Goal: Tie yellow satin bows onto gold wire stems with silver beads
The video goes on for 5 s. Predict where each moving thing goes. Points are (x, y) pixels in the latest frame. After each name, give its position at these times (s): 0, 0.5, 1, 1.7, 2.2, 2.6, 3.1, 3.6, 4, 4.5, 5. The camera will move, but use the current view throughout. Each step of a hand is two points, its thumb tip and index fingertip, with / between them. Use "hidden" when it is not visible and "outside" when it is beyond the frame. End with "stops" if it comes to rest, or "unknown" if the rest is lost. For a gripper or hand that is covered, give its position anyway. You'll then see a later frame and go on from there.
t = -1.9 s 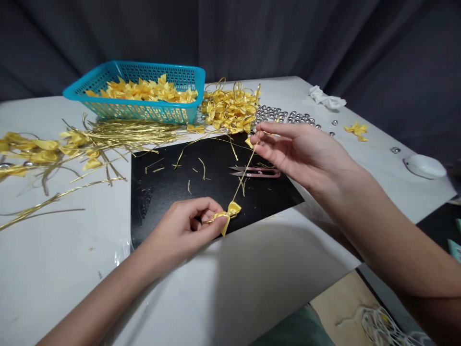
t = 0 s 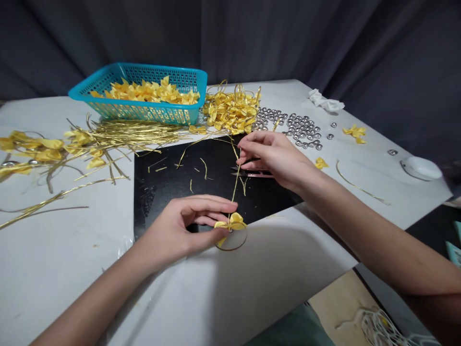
pink thread snips: (257, 174) (254, 173) (262, 153) (272, 206) (252, 215) (248, 216) (244, 220) (242, 221) stops
left hand: (233, 230)/(237, 214) (233, 231)/(242, 213) (229, 220)/(240, 207) (224, 220)/(236, 203) (224, 221)/(236, 202) (225, 222)/(236, 201) (224, 223)/(238, 202) (226, 225)/(238, 203) stops
right hand: (240, 143)/(243, 148) (255, 179)/(256, 174) (265, 156)/(263, 154) (264, 216)/(287, 223) (248, 217)/(279, 229) (247, 216)/(278, 227) (241, 220)/(271, 234) (238, 222)/(268, 231) (239, 225)/(269, 231) (238, 227)/(271, 229) (236, 225)/(270, 227)

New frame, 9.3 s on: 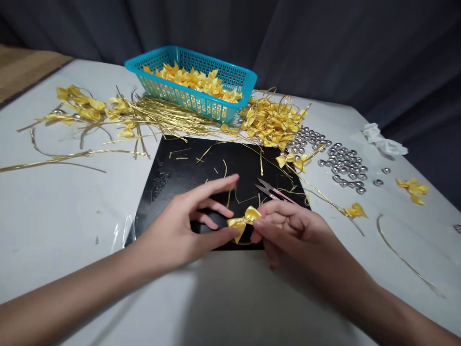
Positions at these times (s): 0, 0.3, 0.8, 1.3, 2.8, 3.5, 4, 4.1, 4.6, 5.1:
yellow satin bow with silver bead and gold wire: (244, 221) (249, 217) (248, 215) (254, 207) (248, 217) (237, 227) (249, 235) (246, 234) (244, 234) (241, 241)
left hand: (237, 229)/(243, 189) (239, 223)/(241, 217) (227, 215)/(237, 211) (226, 206)/(228, 191) (256, 231)/(245, 226) (240, 226)/(248, 227) (252, 257)/(244, 239) (250, 249)/(244, 242) (244, 242)/(246, 233) (239, 256)/(249, 235)
right hand: (248, 220)/(252, 225) (256, 213)/(259, 217) (264, 212)/(270, 213) (279, 203)/(287, 203) (256, 257)/(241, 261) (249, 227)/(242, 221) (247, 231)/(251, 238) (247, 230)/(252, 239) (260, 217)/(265, 231) (242, 242)/(249, 253)

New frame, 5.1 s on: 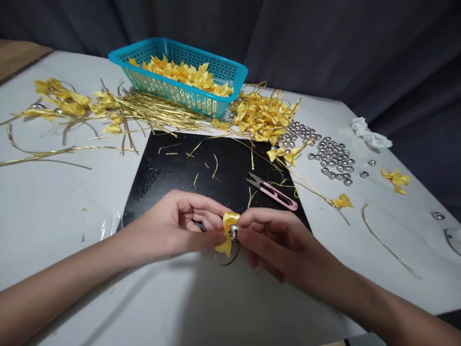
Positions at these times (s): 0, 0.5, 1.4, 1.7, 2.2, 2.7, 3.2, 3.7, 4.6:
yellow satin bow with silver bead and gold wire: (229, 232) (228, 238) (225, 227) (231, 229) (216, 230) (213, 227) (221, 231) (227, 222) (244, 199)
left hand: (227, 246)/(237, 226) (228, 247)/(238, 231) (225, 230)/(236, 222) (233, 246)/(235, 223) (212, 245)/(224, 224) (216, 231)/(224, 216) (217, 237)/(224, 215) (227, 236)/(234, 213) (231, 238)/(228, 213)
right hand: (229, 233)/(236, 243) (221, 238)/(238, 252) (230, 224)/(238, 242) (233, 218)/(240, 240) (236, 217)/(246, 230) (256, 191)/(258, 183) (232, 220)/(232, 229) (228, 216)/(230, 226) (251, 197)/(252, 201)

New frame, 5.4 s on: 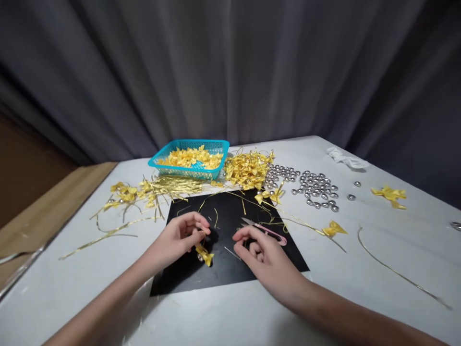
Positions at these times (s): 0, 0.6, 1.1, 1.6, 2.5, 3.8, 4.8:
pink thread snips: (265, 231) hidden hidden (254, 225) (258, 230) stops
left hand: (212, 232)/(209, 229) (253, 158)/(248, 154) unknown
right hand: (235, 245)/(233, 244) (252, 238)/(245, 243) (248, 232)/(241, 238) (248, 227)/(250, 229) (258, 233)/(266, 237) (263, 224)/(272, 238) (260, 227)/(269, 240)

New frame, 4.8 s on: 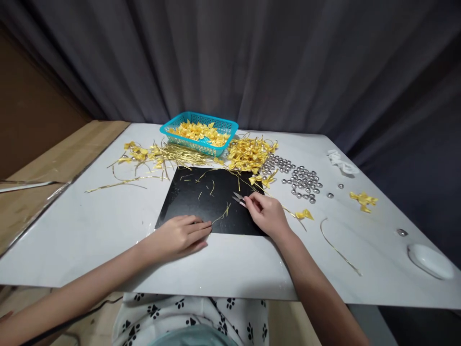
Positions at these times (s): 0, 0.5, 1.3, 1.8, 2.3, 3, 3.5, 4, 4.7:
short thin gold wire: hidden (193, 239) (183, 245) (174, 250) (179, 245) (180, 229) (185, 228) (185, 228) (177, 224)
left hand: (205, 243)/(214, 233) (177, 267)/(187, 254) (156, 272)/(170, 258) (154, 271)/(169, 258) (168, 249)/(176, 249) (185, 246)/(179, 242) (181, 239)/(174, 242) (166, 231)/(161, 238) (154, 220)/(155, 226)
right hand: (247, 199)/(251, 209) (244, 200)/(247, 210) (223, 212)/(218, 206) (180, 247)/(183, 248) (182, 247)/(185, 249) unknown

